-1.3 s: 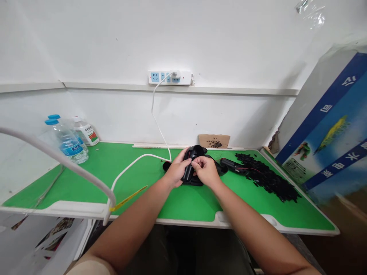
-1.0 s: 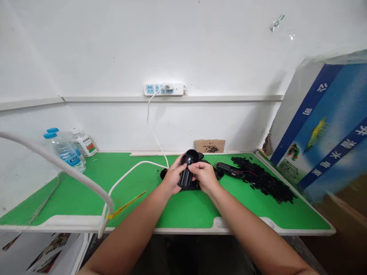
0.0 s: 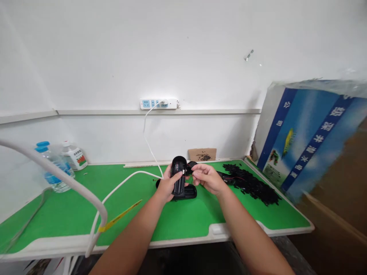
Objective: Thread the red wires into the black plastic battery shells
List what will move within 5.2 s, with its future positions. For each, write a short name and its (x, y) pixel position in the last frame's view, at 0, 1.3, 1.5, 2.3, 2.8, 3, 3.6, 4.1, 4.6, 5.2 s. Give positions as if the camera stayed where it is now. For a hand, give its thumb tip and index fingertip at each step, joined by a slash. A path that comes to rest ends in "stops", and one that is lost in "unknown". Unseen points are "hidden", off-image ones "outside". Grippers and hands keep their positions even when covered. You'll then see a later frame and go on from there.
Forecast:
small black plastic piece: hidden hidden hidden (198, 172) (187, 173) (187, 173) (188, 172) (186, 173) (184, 175) (185, 176)
left hand: (183, 173)/(178, 164) (178, 170)/(176, 168) (181, 172)/(178, 169) (178, 172)/(178, 171) (180, 173)/(179, 173) (181, 173)/(180, 175) (182, 174)/(179, 172) stops
right hand: (194, 175)/(192, 171) (240, 186)/(240, 189) (243, 194)/(244, 192) (200, 173)/(197, 168) (188, 175)/(187, 175) (188, 175)/(187, 176) (188, 172)/(187, 175) (186, 176)/(186, 177) stops

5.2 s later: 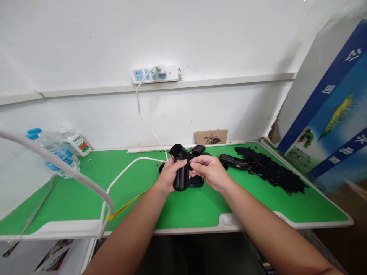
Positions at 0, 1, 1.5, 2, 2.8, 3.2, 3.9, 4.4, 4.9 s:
black plastic battery shell with red wires: (181, 167) (183, 170) (184, 176) (186, 176) (185, 173) (183, 175) (129, 185) (125, 188) (118, 197)
black plastic battery shell with red wires: (194, 182) (194, 182) hidden hidden hidden hidden (183, 180) (197, 176) (198, 179)
left hand: (188, 161)/(183, 158) (191, 165)/(186, 161) (192, 169)/(190, 165) (194, 168)/(190, 164) (196, 174)/(189, 163) (195, 175)/(187, 163) (137, 191)/(133, 182) (128, 184)/(119, 183) (177, 194)/(177, 181)
right hand: (191, 165)/(191, 163) (191, 167)/(195, 166) (193, 169)/(190, 171) (194, 169)/(191, 172) (193, 165)/(190, 169) (192, 165)/(189, 169) (187, 186)/(176, 170) (198, 181)/(194, 162) (209, 174)/(193, 172)

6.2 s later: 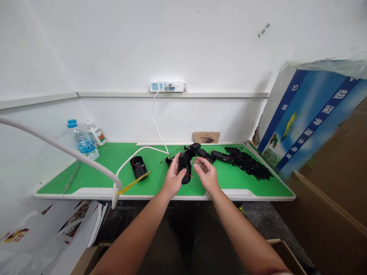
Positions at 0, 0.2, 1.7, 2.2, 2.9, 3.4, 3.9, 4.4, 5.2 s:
black plastic battery shell with red wires: (185, 167) (184, 167) (184, 168) (184, 169) (183, 171) (184, 172) (184, 181) (180, 180) (180, 185)
left hand: (187, 169)/(180, 154) (187, 169)/(180, 153) (186, 170)/(179, 153) (187, 172)/(181, 154) (183, 172)/(175, 155) (186, 175)/(178, 155) (187, 180)/(182, 161) (182, 177)/(174, 162) (185, 180)/(175, 164)
right hand: (194, 166)/(195, 160) (192, 164)/(193, 165) (193, 166)/(190, 169) (191, 165)/(189, 169) (197, 173)/(194, 172) (184, 184)/(177, 181) (185, 172)/(182, 170) (209, 171)/(210, 168) (189, 174)/(181, 171)

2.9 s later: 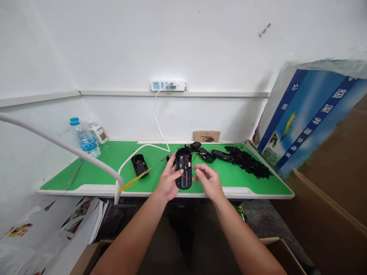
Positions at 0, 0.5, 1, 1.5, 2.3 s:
black plastic battery shell with red wires: (183, 169) (185, 169) (185, 178) (181, 177) (181, 182)
left hand: (183, 169)/(176, 153) (187, 173)/(179, 153) (188, 177)/(183, 159) (183, 175)/(174, 160) (186, 177)/(176, 162)
right hand: (197, 171)/(194, 170) (185, 181)/(177, 178) (186, 169)/(183, 167) (209, 168)/(210, 165) (190, 171)/(182, 168)

